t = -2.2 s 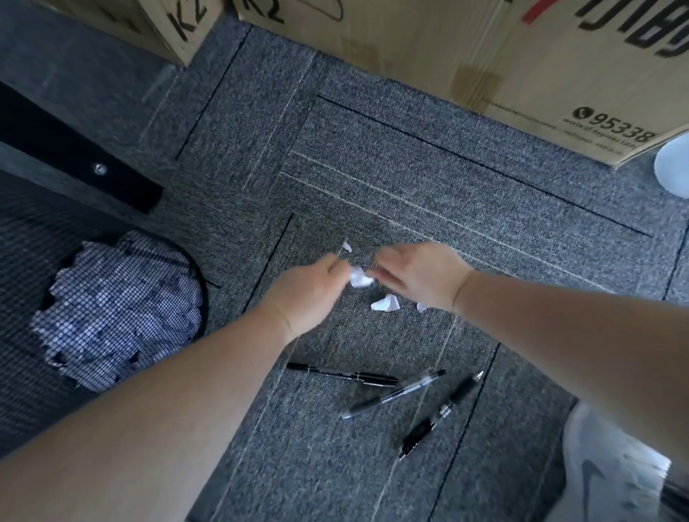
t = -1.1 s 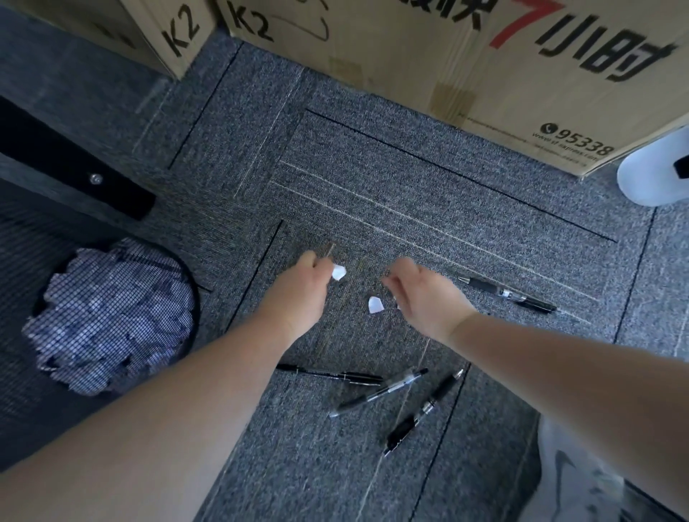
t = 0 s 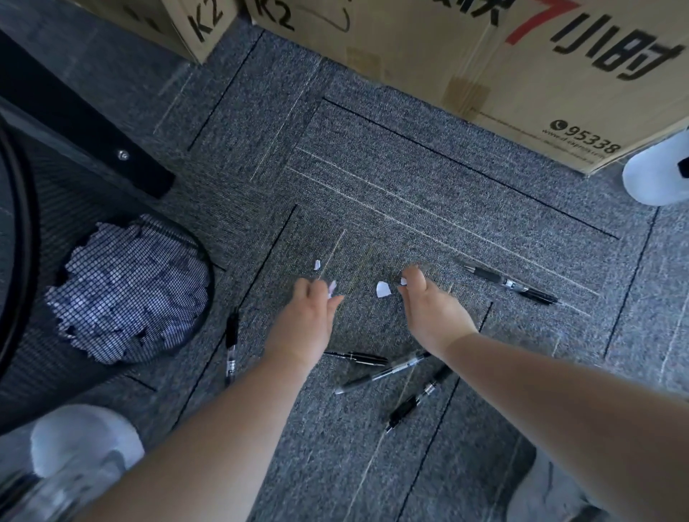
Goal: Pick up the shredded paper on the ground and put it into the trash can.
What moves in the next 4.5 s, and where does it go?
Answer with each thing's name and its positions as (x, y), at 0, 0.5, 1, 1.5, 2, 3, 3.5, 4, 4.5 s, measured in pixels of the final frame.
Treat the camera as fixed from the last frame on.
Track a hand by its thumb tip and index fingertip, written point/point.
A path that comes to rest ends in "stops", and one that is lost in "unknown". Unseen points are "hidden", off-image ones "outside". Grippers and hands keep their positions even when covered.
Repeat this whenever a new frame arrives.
white paper scraps: (332, 288) (324, 277) (316, 265) (320, 287) (325, 308) (349, 303) (362, 301) (357, 303) (345, 290)
white paper scraps: (383, 288) (385, 282) (394, 278) (390, 278) (400, 279) (421, 280) (446, 328) (436, 328) (427, 328)
left hand: (340, 294)/(323, 294) (333, 302)/(333, 276) (297, 287)/(305, 269) (306, 283)/(319, 261) (317, 312)/(318, 303) (315, 316)/(330, 296) (342, 306)/(356, 299) (338, 310)/(352, 299) (328, 296)/(339, 287)
right hand: (402, 287)/(404, 274) (381, 295)/(402, 284) (402, 285)/(407, 283) (389, 279)/(393, 263) (425, 272)/(430, 275) (419, 282)/(416, 281) (450, 330)/(441, 323) (447, 346)/(415, 311) (450, 337)/(429, 323)

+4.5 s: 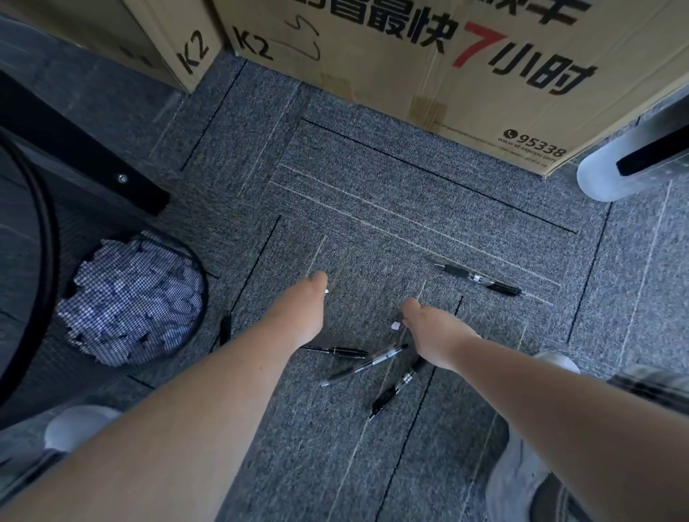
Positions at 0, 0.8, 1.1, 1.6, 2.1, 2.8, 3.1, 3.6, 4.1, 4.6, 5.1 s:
white paper scraps: (326, 291) (320, 283) (308, 273) (311, 278) (310, 274) (255, 173) (43, 112) outside hidden hidden hidden
white paper scraps: (404, 322) (400, 321) (399, 320) hidden hidden (360, 204) (237, 201) outside outside hidden hidden
left hand: (310, 296)/(320, 288) (304, 290)/(313, 278) (291, 280)/(301, 270) (293, 286)/(305, 272) (290, 281)/(304, 268) (232, 185)/(237, 173) (16, 142)/(12, 122) outside outside outside outside
right hand: (424, 330)/(406, 318) (401, 335)/(385, 311) (405, 319)/(402, 316) (416, 334)/(404, 319) (394, 322)/(398, 319) (357, 205)/(369, 218) (195, 129)/(200, 135) outside outside outside outside

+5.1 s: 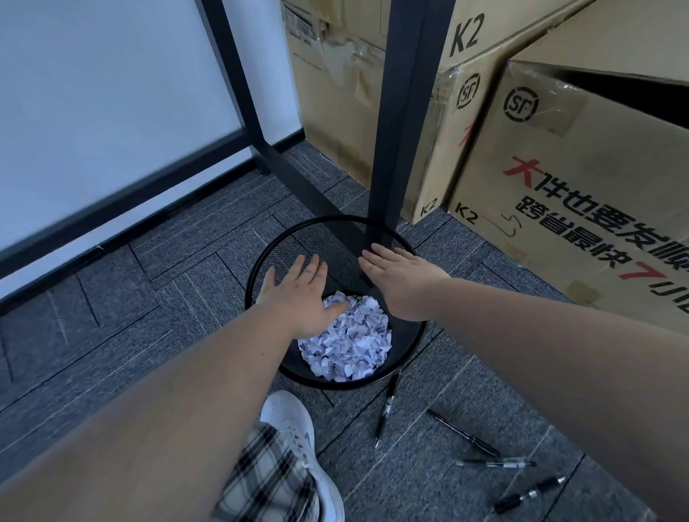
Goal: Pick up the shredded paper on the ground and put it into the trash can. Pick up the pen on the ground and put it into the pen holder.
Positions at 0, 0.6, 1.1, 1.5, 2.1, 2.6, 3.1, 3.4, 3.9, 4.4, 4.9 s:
black capped pen: (464, 434) (464, 434) (464, 434) (464, 434) (464, 434) (464, 434) (479, 446) (485, 437) (441, 426) (412, 411) (399, 388)
translucent gray pen: (496, 464) (496, 464) (496, 464) (496, 464) (496, 464) (496, 464) (496, 464) (496, 464) (496, 464) (487, 464) (496, 439)
black pen with gray grip: (638, 422) (638, 422) (638, 422) (638, 422) (638, 422) (638, 422) (601, 428) (594, 433) (575, 458) (526, 458) (525, 448)
black pen with clear barrel: (386, 409) (386, 409) (386, 409) (386, 409) (386, 409) (386, 409) (386, 409) (386, 409) (386, 409) (386, 409) (395, 388)
left hand: (349, 300)/(324, 259) (360, 297)/(336, 252) (478, 303)/(450, 246) (548, 361)/(520, 307) (536, 406)/(522, 365) (514, 415)/(508, 381) (483, 446)/(486, 424) (489, 440)/(486, 427) (462, 418)/(454, 414) (427, 414)/(414, 416) (409, 402)/(387, 386)
right hand: (389, 285)/(358, 250) (380, 283)/(365, 247) (500, 304)/(489, 256) (569, 366)/(560, 322) (582, 418)/(580, 379) (610, 442)/(590, 419) (558, 432)/(550, 413) (552, 435)/(547, 425) (538, 460)/(534, 454) (492, 470)/(490, 450) (497, 449)/(499, 448)

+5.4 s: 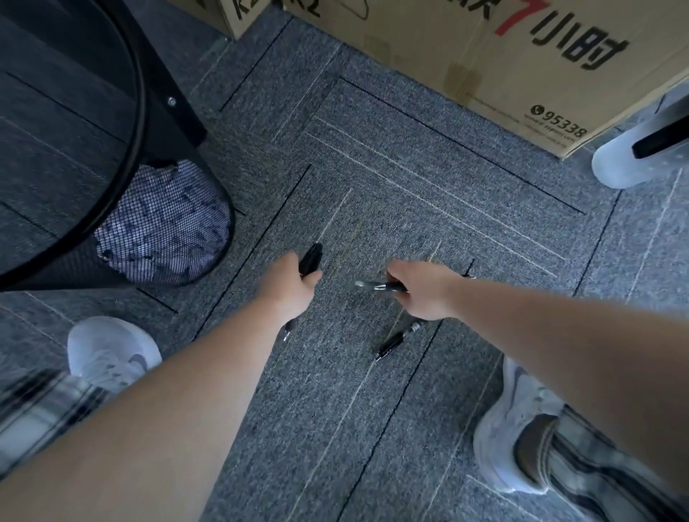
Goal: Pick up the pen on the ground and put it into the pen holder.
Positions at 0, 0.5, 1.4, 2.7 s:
black capped pen: (305, 269) (340, 260) (345, 25) hidden
translucent gray pen: (392, 286) (395, 309) (440, 30) hidden
black click pen: (404, 335) (399, 337) (409, 84) hidden
black pen with gray grip: (401, 286) (416, 305) (456, 63) hidden
black pen with clear barrel: (301, 284) (339, 278) (337, 33) hidden
left hand: (321, 268)/(302, 273) (363, 261)/(345, 265) (379, 3)/(354, 28) unknown
right hand: (401, 296)/(393, 292) (403, 343)/(400, 315) (417, 80)/(439, 71) unknown

